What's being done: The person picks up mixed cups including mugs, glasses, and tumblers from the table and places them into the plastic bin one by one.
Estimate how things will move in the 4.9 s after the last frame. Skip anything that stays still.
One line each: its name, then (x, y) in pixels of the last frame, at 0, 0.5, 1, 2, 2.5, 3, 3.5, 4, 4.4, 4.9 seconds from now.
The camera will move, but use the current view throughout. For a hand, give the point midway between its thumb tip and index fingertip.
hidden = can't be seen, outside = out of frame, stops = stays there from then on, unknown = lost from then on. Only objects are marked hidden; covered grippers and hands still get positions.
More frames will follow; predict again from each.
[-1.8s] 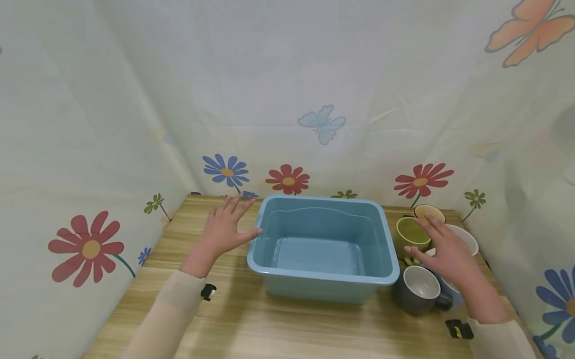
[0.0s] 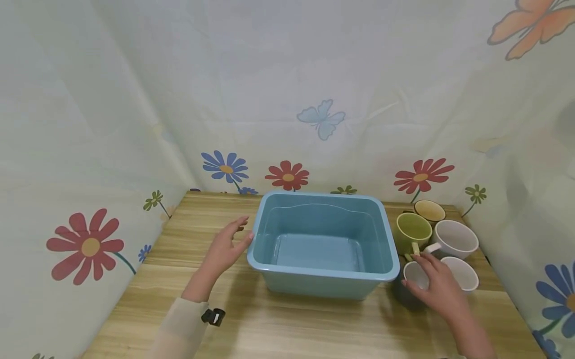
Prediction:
dark gray mug with white interior: (411, 285) (411, 285) (411, 285) (411, 286) (411, 286) (411, 287) (413, 285) (416, 280) (420, 275) (425, 265)
right hand: (399, 267) (400, 272) (400, 272) (402, 275) (402, 275) (401, 276) (402, 273) (405, 269) (411, 264) (417, 255)

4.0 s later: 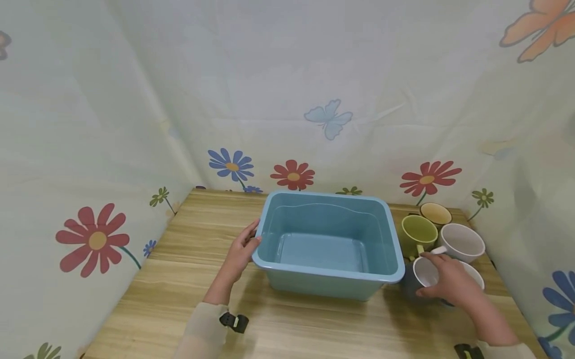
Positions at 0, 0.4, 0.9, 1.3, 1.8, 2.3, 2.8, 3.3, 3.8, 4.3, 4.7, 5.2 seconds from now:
dark gray mug with white interior: (422, 281) (426, 276) (432, 266) (438, 255) (444, 244) (444, 232) (433, 222) (410, 214) (392, 207) (372, 206) (356, 208) (339, 209)
right hand: (411, 271) (417, 266) (423, 257) (430, 245) (435, 235) (436, 223) (425, 214) (400, 208) (382, 199) (361, 200) (344, 202) (329, 204)

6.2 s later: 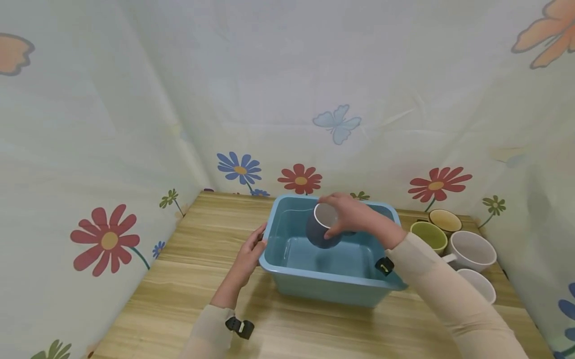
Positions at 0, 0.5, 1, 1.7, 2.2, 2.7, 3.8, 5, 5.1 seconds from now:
dark gray mug with white interior: (325, 225) (317, 229) (315, 231) (309, 234) (304, 236) (300, 237) (298, 243) stops
right hand: (315, 218) (307, 222) (305, 224) (298, 227) (294, 228) (291, 230) (288, 236) stops

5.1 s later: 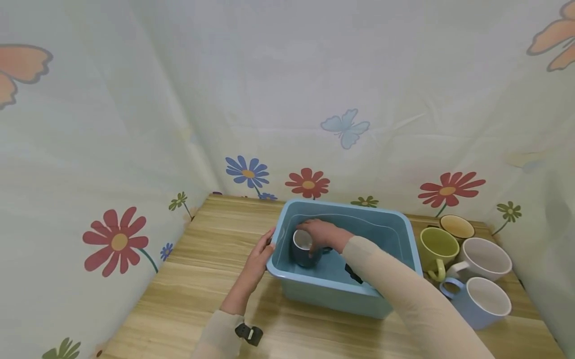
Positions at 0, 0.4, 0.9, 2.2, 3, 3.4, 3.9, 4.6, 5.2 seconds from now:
right hand: (296, 240) (296, 240) (297, 237) (310, 223) (330, 223) (338, 223) (347, 222) (369, 230) (386, 235)

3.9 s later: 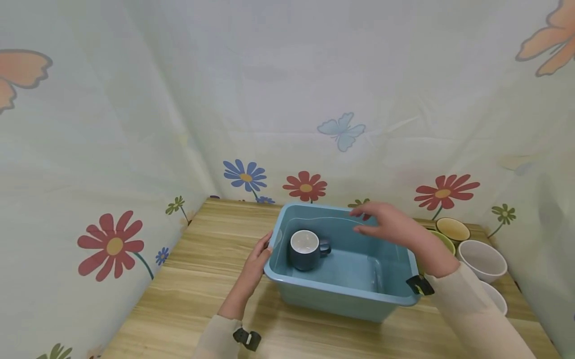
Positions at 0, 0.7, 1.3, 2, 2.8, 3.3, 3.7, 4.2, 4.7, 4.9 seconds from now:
right hand: (344, 225) (365, 233) (383, 237) (405, 257) (435, 269) (447, 277) (453, 282) (464, 283) stops

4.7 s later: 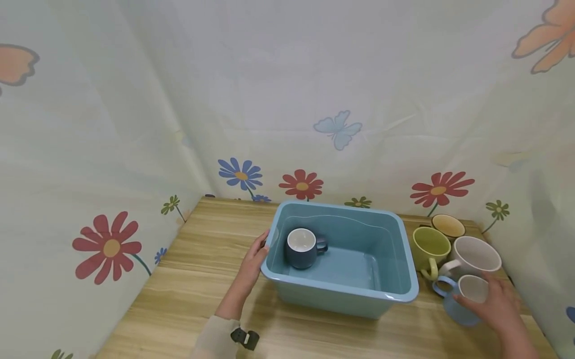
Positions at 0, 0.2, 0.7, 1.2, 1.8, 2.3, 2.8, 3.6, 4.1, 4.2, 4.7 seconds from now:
right hand: (460, 281) (460, 280) (460, 282) (461, 284) (463, 285) (464, 287) (465, 286) (471, 286) (472, 282) stops

